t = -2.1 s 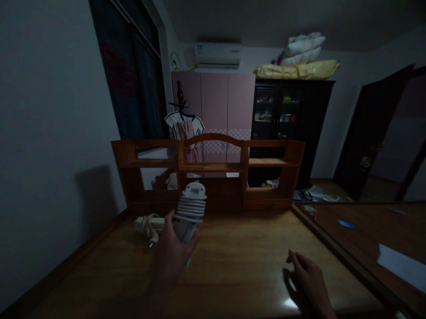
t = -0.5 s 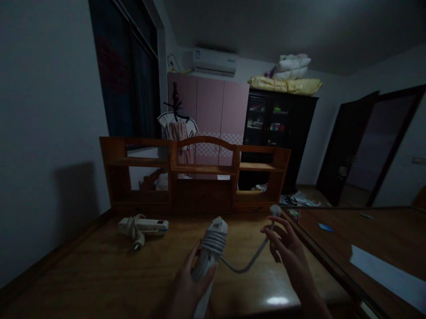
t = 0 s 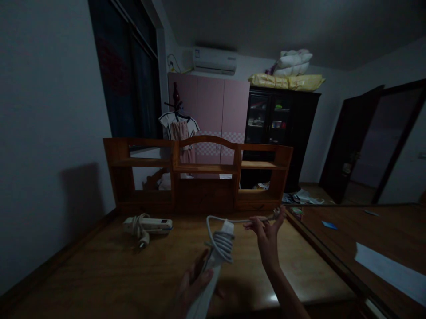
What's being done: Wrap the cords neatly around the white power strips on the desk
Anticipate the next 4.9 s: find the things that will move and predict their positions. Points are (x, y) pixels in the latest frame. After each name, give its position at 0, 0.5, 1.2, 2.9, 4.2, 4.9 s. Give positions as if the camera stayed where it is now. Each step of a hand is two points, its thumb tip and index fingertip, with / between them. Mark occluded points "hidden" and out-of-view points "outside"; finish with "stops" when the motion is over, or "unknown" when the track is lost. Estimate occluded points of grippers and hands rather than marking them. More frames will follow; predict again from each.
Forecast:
white power strip with grey cord: (212, 270) (211, 239) (210, 213) (214, 216) (209, 215) (221, 223)

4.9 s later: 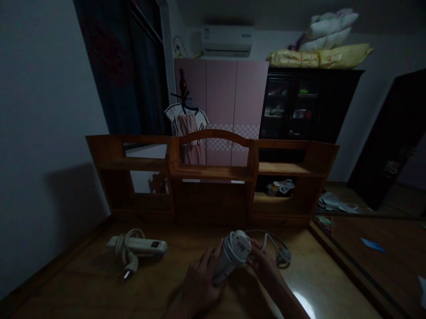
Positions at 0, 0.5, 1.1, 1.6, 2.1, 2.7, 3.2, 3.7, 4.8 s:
white power strip with grey cord: (230, 257) (232, 264) (215, 245) (255, 308) (259, 302) (224, 250) (219, 246) (219, 246) (198, 278)
left hand: (219, 277)/(221, 243) (222, 282)/(230, 247) (217, 261)/(205, 233) outside/(244, 290) (236, 317)/(247, 293) (221, 265)/(217, 234) (219, 259)/(210, 232) (219, 261)/(210, 233) (208, 278)/(194, 251)
right hand: (250, 244)/(245, 240) (270, 236)/(266, 230) (238, 264)/(233, 254) (244, 259)/(238, 255) (248, 247)/(248, 248) (269, 232)/(258, 235) (243, 257)/(239, 251) (255, 246)/(256, 238) (278, 246)/(265, 236)

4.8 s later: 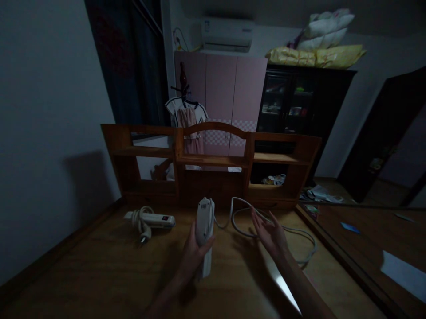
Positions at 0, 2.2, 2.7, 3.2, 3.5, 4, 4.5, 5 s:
white power strip with grey cord: (204, 236) outside (171, 254) (210, 217) (219, 226) (228, 242) (211, 225) (206, 224)
right hand: (267, 215)/(257, 209) (237, 271)/(235, 260) (225, 253)/(230, 259) (226, 229)/(230, 234) (231, 215)/(235, 221) (232, 225)/(238, 224) (228, 219)/(229, 228) (227, 225)/(232, 229)

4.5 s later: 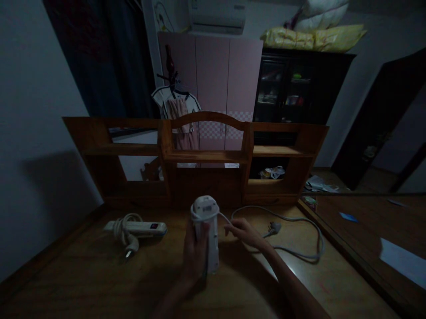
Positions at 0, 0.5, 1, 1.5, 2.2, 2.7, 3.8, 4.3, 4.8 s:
white power strip with grey cord: (207, 233) (201, 233) (211, 223) (215, 240) (237, 256) (204, 245) (210, 245) stops
right hand: (227, 225)/(229, 235) (226, 232)/(231, 235) (230, 231)/(238, 235) (226, 238)/(233, 240) (229, 232)/(241, 243) (226, 230)/(226, 220) (231, 229)/(227, 221) (230, 229)/(226, 216) (229, 231)/(223, 214)

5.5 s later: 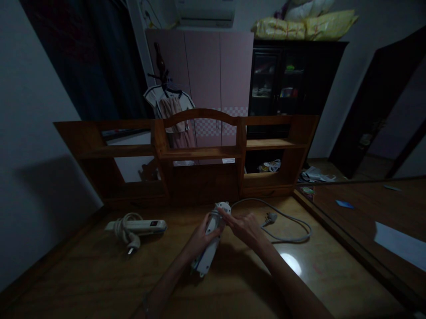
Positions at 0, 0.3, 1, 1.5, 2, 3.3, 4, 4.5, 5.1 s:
white power strip with grey cord: (211, 238) (211, 239) (208, 234) (202, 230) (209, 228) (227, 233) (198, 208) (204, 224) (232, 245)
left hand: (221, 227)/(218, 213) (221, 229)/(214, 209) (218, 224)/(204, 203) (211, 219)/(197, 201) (207, 233)/(216, 209) (219, 238)/(220, 221) (200, 216)/(191, 203) (212, 228)/(222, 216) (227, 247)/(239, 243)
right hand: (230, 221)/(221, 208) (235, 222)/(219, 208) (228, 221)/(222, 204) (233, 214)/(237, 215) (221, 232)/(222, 229) (238, 212)/(241, 218) (224, 226)/(227, 228) (223, 230)/(228, 228) (239, 212)/(247, 226)

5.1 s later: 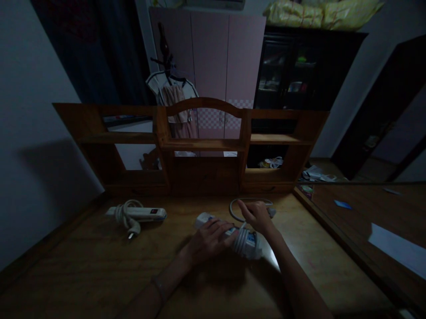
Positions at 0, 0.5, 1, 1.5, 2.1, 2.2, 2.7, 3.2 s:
white power strip with grey cord: (230, 237) (225, 222) (184, 197) (200, 207) (214, 218) (217, 219) (227, 228) (209, 200)
left hand: (226, 238)/(237, 235) (218, 228)/(221, 214) (192, 198)/(177, 189) (200, 213)/(202, 195) (218, 221)/(225, 215) (220, 224)/(227, 216) (220, 232)/(233, 227) (211, 209)/(201, 194)

